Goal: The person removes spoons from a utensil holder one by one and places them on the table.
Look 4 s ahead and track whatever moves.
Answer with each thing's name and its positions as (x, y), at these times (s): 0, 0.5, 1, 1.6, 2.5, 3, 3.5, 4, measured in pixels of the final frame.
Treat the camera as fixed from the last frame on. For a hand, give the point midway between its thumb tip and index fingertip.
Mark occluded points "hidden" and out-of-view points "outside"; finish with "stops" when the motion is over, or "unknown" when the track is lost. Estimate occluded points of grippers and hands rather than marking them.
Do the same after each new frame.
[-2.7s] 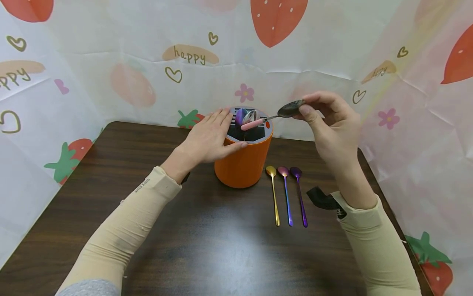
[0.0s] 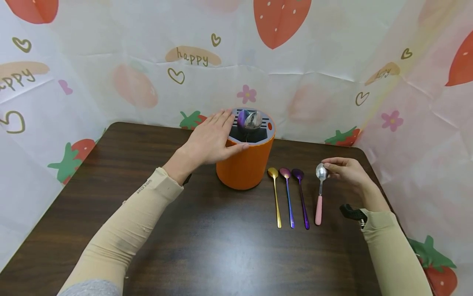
pink-handled silver spoon: (320, 194) (314, 196) (312, 195) (313, 194) (313, 195) (310, 199) stops
right hand: (313, 164) (307, 167) (304, 169) (305, 169) (308, 167) (309, 144) (291, 125) (264, 119)

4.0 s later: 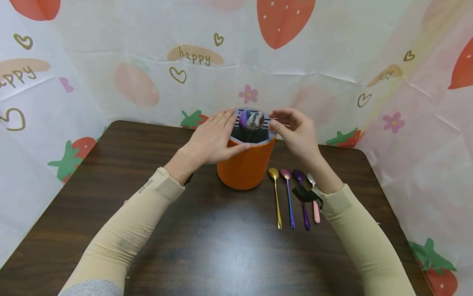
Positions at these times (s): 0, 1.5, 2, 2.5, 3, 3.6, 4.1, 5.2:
black-handled silver spoon: (255, 122) (253, 127) (257, 125) (264, 125) (275, 123) (311, 118) (335, 131) (335, 188)
right hand: (266, 120) (253, 124) (260, 120) (273, 117) (297, 112) (344, 112) (364, 126) (338, 153)

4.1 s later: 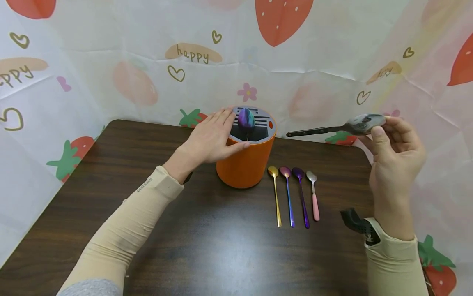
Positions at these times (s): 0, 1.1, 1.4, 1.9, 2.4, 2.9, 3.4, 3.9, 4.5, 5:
black-handled silver spoon: (334, 129) (338, 189) (336, 193) (331, 194) (327, 196) (324, 197) (323, 196) (323, 197) (321, 207) (321, 207)
right hand: (363, 124) (337, 151) (333, 157) (327, 160) (323, 166) (317, 167) (319, 167) (321, 167) (323, 148) (305, 125)

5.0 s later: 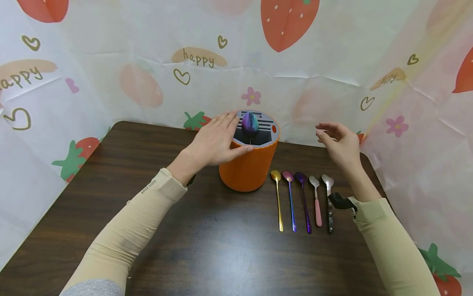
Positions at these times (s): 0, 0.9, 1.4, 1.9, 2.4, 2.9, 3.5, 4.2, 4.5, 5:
iridescent purple spoon with ornate handle: (250, 124) (250, 124) (250, 124) (249, 124) (250, 126) (254, 129) (259, 125) (271, 121) (281, 117) (310, 116)
right hand: (309, 129) (263, 117) (249, 120) (247, 119) (248, 123) (253, 123) (261, 113) (280, 104) (295, 101) (329, 100)

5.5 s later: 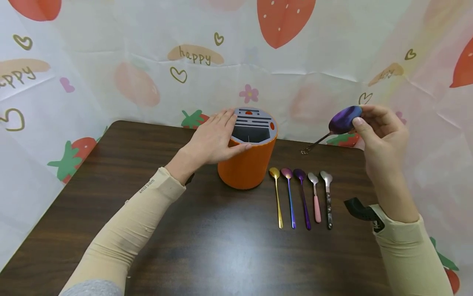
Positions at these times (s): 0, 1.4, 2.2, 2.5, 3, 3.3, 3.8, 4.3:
iridescent purple spoon with ornate handle: (330, 133) (359, 194) (347, 200) stops
right hand: (344, 115) (357, 165) (338, 168) (334, 169) (333, 171) (334, 172) (335, 173) (337, 164)

